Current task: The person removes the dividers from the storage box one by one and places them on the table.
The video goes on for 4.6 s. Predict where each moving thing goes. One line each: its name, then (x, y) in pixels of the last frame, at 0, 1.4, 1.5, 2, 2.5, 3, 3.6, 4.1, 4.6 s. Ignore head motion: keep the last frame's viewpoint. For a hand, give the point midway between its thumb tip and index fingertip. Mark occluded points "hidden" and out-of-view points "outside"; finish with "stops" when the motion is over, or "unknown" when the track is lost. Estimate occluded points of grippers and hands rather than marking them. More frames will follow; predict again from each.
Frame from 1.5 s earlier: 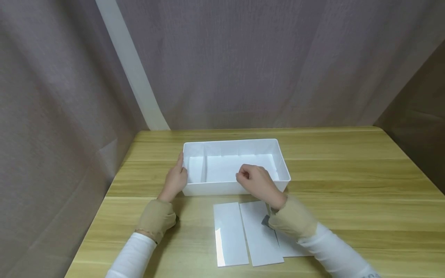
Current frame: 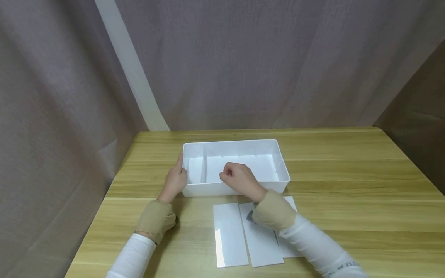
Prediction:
right hand: (232, 176) (220, 173) (219, 172) (215, 172) (212, 173) (211, 172) (210, 175) stops

